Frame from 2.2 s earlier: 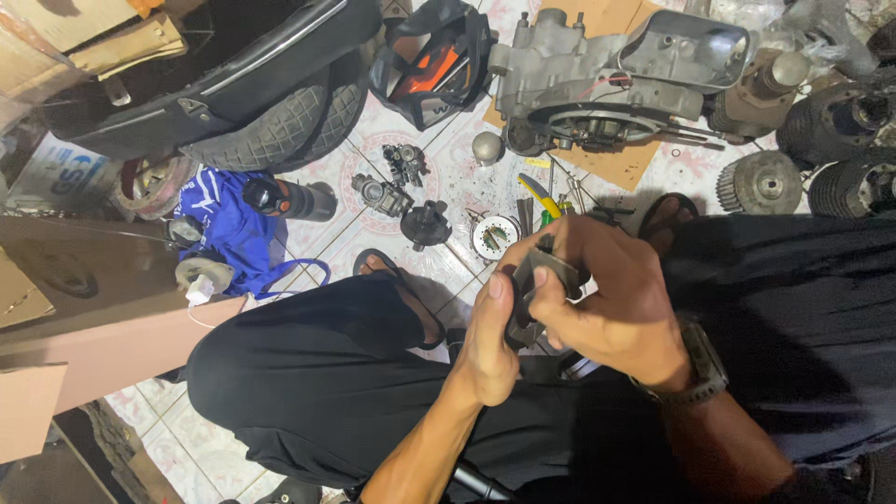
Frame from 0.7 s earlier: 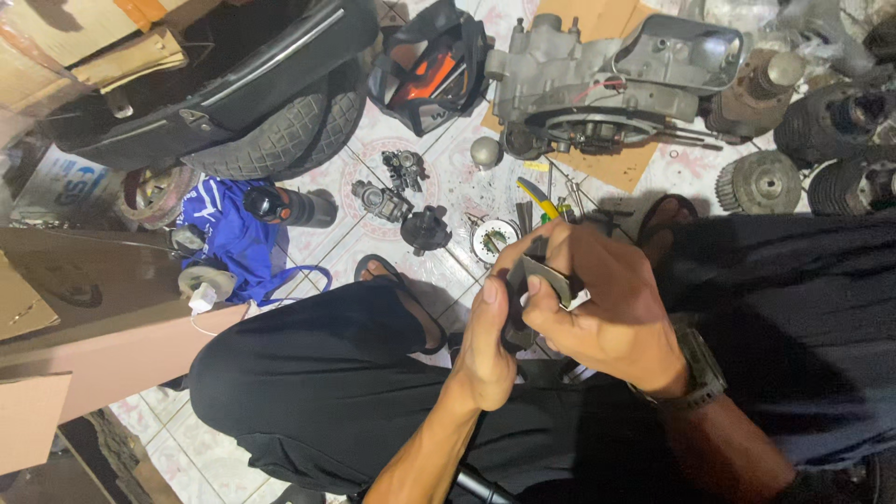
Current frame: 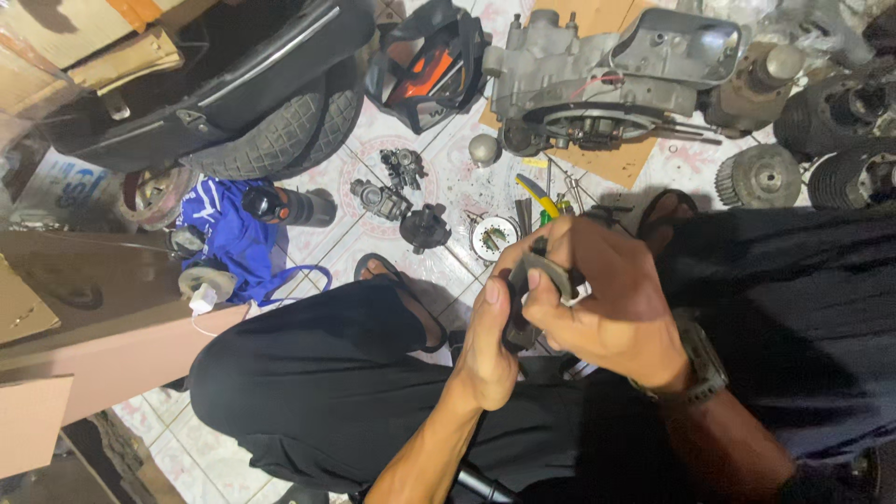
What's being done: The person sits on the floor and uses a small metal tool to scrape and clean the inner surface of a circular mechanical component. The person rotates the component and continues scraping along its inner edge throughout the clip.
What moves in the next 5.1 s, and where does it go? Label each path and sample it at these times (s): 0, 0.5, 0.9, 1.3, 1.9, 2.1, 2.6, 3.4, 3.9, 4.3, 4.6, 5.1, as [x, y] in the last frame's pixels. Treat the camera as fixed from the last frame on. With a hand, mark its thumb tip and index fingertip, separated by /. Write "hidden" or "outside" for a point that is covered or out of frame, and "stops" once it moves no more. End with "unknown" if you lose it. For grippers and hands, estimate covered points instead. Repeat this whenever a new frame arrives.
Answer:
left hand: [495, 288]/[547, 237] [488, 290]/[543, 243] [496, 286]/[555, 246] [489, 288]/[542, 240] [486, 286]/[542, 239] [489, 290]/[545, 242] [497, 291]/[555, 249] [504, 292]/[552, 239] [498, 296]/[553, 245] [500, 297]/[555, 246] [507, 294]/[566, 252] [502, 296]/[555, 245]
right hand: [535, 272]/[560, 291] [523, 283]/[547, 290] [531, 270]/[554, 277] [525, 280]/[554, 296] [524, 279]/[560, 292] [524, 278]/[555, 290] [534, 278]/[561, 297] [539, 272]/[572, 295] [535, 281]/[565, 300] [533, 278]/[574, 302] [540, 273]/[581, 293] [540, 275]/[581, 303]

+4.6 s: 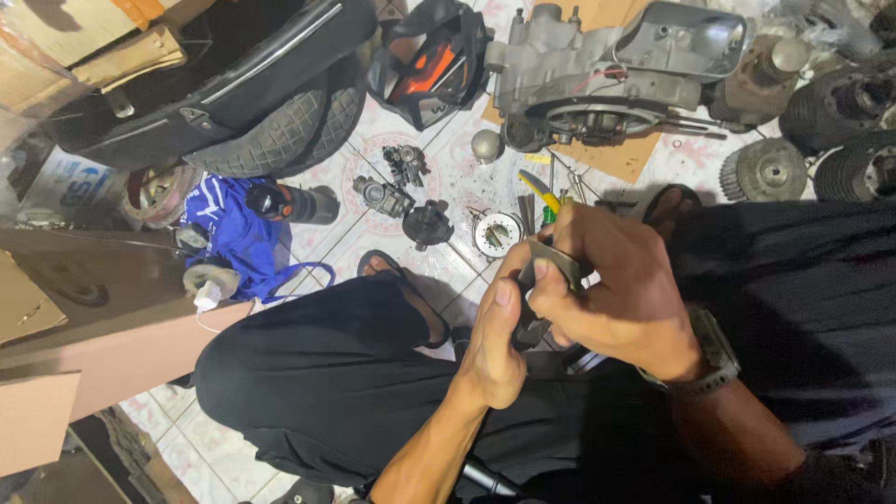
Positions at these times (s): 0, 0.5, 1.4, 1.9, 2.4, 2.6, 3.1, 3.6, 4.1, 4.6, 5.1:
small flat gray scraping piece: [556, 260] [557, 267] [560, 277] [665, 277] [600, 324] [577, 332] [586, 332] [590, 359] [610, 276] [566, 270] [559, 271]
left hand: [508, 288]/[566, 247] [503, 290]/[555, 241] [506, 295]/[559, 248] [466, 265]/[564, 225] [471, 265]/[567, 243] [469, 264]/[573, 243] [475, 267]/[584, 291] [463, 260]/[572, 245] [482, 273]/[569, 271] [486, 291]/[566, 255] [490, 294]/[563, 246]
right hand: [540, 267]/[581, 287] [540, 269]/[581, 296] [543, 284]/[573, 302] [634, 285]/[665, 295] [585, 326]/[584, 327] [561, 336]/[530, 304] [576, 339]/[566, 329] [593, 362]/[567, 370] [576, 284]/[586, 284] [551, 278]/[569, 289] [549, 279]/[579, 298]

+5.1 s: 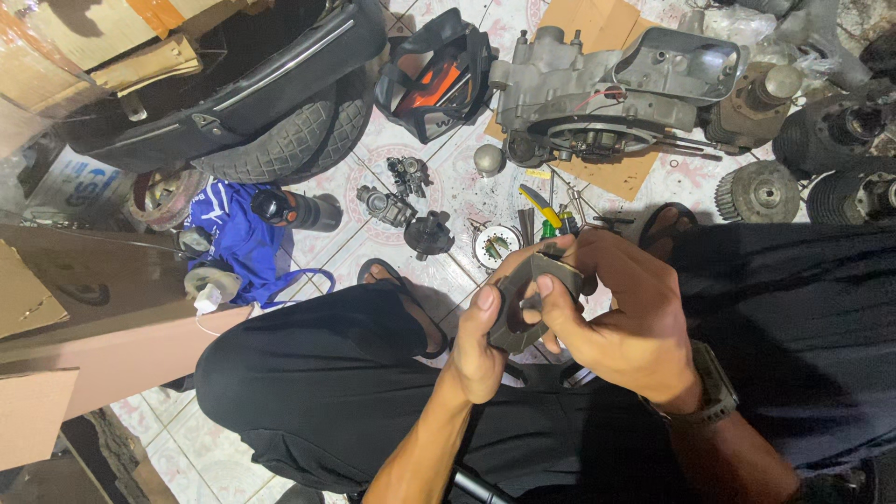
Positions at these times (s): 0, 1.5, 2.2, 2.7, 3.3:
left hand: [492, 295]/[563, 252] [504, 298]/[567, 278] [501, 307]/[564, 249] [497, 309]/[559, 249] [508, 314]/[568, 256]
right hand: [549, 282]/[577, 301] [552, 268]/[573, 280] [548, 282]/[570, 291] [540, 281]/[569, 290] [554, 288]/[579, 290]

